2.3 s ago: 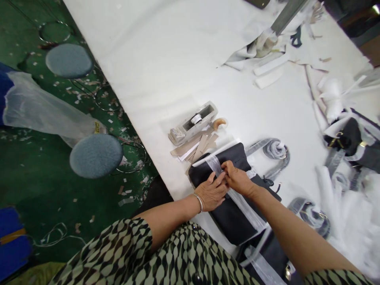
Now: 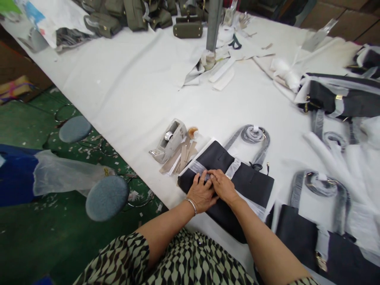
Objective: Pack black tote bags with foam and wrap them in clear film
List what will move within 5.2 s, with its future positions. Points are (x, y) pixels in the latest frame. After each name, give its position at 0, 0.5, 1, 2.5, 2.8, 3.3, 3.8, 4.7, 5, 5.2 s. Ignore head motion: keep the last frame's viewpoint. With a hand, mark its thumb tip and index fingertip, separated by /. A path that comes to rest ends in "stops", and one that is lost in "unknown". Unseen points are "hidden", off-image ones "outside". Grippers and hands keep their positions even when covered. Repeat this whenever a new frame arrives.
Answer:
piece of clear tape: hidden hidden hidden hidden hidden (159, 146) (148, 148) (149, 173) (192, 180) (204, 175)
left hand: (219, 197)/(220, 181) (204, 194)/(207, 177) (205, 190)/(206, 172) (148, 147)/(149, 149) (157, 146)/(154, 150) (157, 146)/(157, 147) (147, 148)/(146, 149) (151, 173)/(146, 178) (189, 185)/(188, 185) (201, 180)/(200, 182)
right hand: (212, 175)/(207, 173) (214, 181)/(208, 173) (221, 181)/(213, 175) (203, 188)/(203, 177) (202, 188)/(202, 176) (202, 188)/(203, 176) (202, 188)/(203, 176) stops

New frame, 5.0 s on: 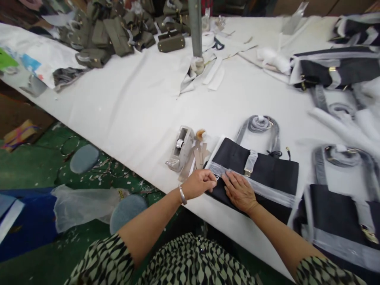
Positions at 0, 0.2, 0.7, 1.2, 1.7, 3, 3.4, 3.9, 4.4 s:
piece of clear tape: (216, 180) (225, 173) (236, 169) (236, 173) (232, 172) hidden hidden hidden hidden
left hand: (215, 185)/(214, 185) (224, 178)/(223, 180) (239, 167)/(233, 167) (236, 171)/(236, 172) (228, 172)/(226, 174) (231, 174)/(227, 170) (230, 174)/(227, 170) (224, 170)/(224, 168) (222, 171)/(218, 169)
right hand: (227, 188)/(223, 176) (228, 189)/(222, 177) (227, 191)/(220, 180) (227, 190)/(219, 179) (228, 191)/(219, 180) (241, 187)/(236, 174) (234, 185)/(232, 174) stops

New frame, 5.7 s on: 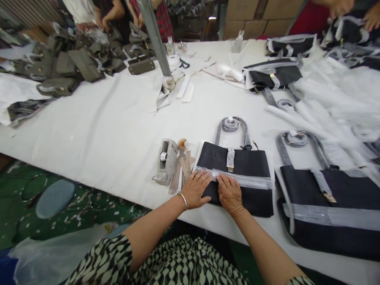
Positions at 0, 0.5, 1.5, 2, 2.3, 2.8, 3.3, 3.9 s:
black tote bag: (233, 178) (233, 178) (233, 178) (227, 176) (223, 175) (277, 162) (344, 220) (350, 216)
clear film strip: (233, 180) (233, 180) (235, 178) (230, 174) (226, 171) (286, 157) (356, 218) (365, 217)
left hand: (211, 199)/(212, 177) (227, 197)/(223, 172) (203, 171)/(191, 159) unknown
right hand: (221, 185)/(217, 176) (240, 185)/(241, 172) (271, 186)/(276, 177) unknown

